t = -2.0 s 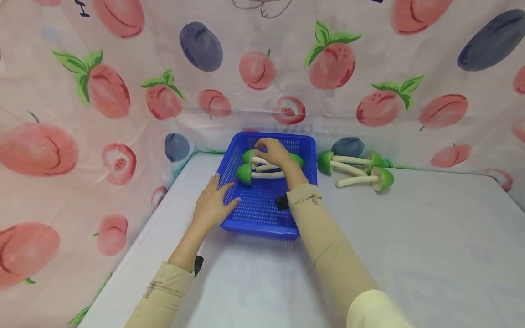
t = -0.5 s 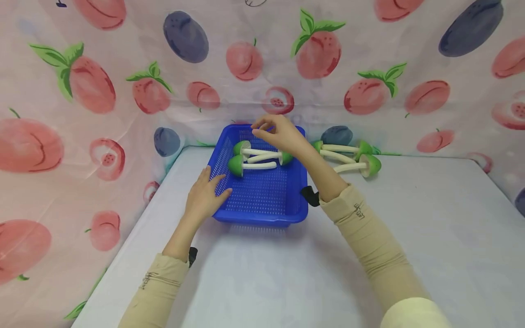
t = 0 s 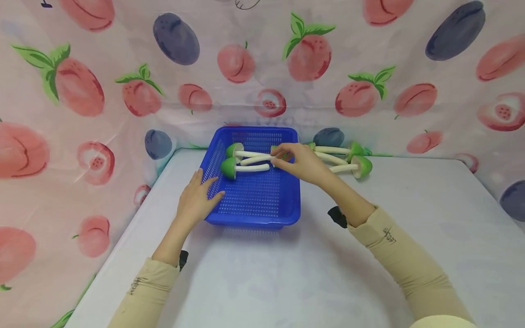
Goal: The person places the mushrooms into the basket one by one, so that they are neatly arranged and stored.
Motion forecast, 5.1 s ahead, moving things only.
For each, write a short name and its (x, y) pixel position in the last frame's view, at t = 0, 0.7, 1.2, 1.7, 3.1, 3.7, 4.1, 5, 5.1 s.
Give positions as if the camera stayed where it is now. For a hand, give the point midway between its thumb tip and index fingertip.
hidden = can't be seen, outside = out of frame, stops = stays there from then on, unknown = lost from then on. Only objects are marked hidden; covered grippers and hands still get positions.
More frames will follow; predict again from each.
green-capped toy mushroom with white stem: (351, 167) (351, 167) (351, 167) (351, 167) (348, 171) (350, 176) (349, 179) (349, 176) (349, 175)
right hand: (275, 160) (332, 179) (349, 176) (366, 159) (358, 162) (359, 169) (357, 175) stops

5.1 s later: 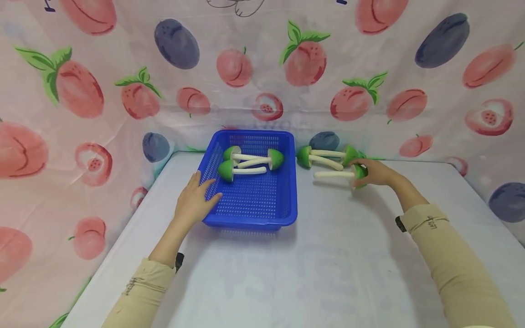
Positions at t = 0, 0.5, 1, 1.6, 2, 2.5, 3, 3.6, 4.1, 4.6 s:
green-capped toy mushroom with white stem: (344, 176) (334, 162) (316, 153) (295, 154) (280, 159) (263, 161) (258, 165) (256, 174) (258, 176) (258, 179)
right hand: (351, 175) (343, 164) (325, 154) (305, 155) (289, 158) (273, 159) (267, 165) (265, 172) (266, 175) (266, 177)

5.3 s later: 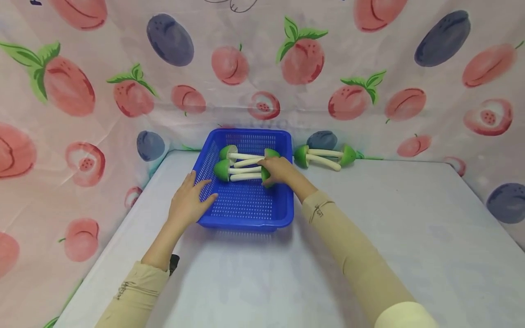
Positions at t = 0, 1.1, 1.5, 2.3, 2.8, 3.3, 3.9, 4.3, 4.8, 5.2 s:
green-capped toy mushroom with white stem: (315, 159) (315, 159) (315, 159) (315, 159) (315, 159) (315, 159) (308, 155) (309, 155) (306, 160) (304, 164)
right hand: (261, 173) (261, 161) (264, 157) (296, 152) (315, 156) (320, 157) (323, 158) (323, 161) (318, 166) (313, 166)

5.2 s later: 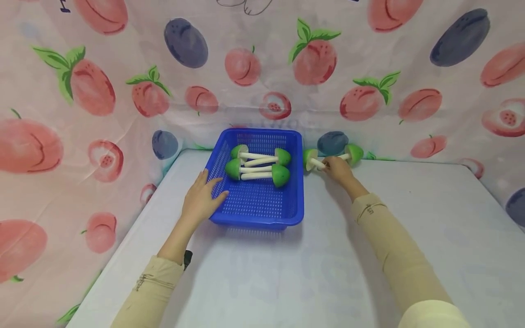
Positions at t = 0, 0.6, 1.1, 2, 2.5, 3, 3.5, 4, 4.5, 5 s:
green-capped toy mushroom with white stem: (317, 163) (322, 158) (321, 147) (290, 148) (266, 155) (245, 154) (229, 150) (232, 161) (231, 162) (238, 175)
right hand: (324, 166) (328, 160) (326, 150) (301, 150) (278, 156) (257, 157) (241, 156) (242, 164) (239, 166) (244, 177)

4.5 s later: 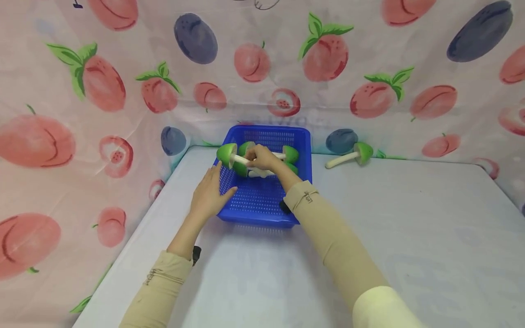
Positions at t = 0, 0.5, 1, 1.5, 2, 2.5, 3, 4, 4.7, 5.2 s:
green-capped toy mushroom with white stem: (240, 159) (245, 173) (250, 179) (249, 184) stops
right hand: (247, 163) (251, 175) (255, 181) (256, 185) (256, 184) (254, 180) (253, 174) (289, 145) (334, 138) (350, 145)

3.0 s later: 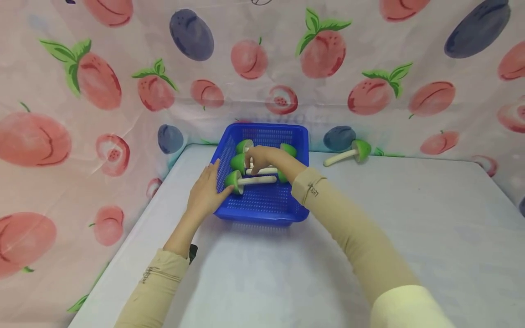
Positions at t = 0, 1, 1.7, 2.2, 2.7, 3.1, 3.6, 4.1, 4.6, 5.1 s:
green-capped toy mushroom with white stem: (349, 154) (349, 154) (349, 154) (349, 154) (349, 154) (348, 154) (354, 158) (357, 164) (357, 168) (358, 171)
right hand: (251, 172) (287, 142) (332, 135) (348, 142) (354, 147) (355, 149) (365, 152) (371, 156) (370, 161) (368, 168)

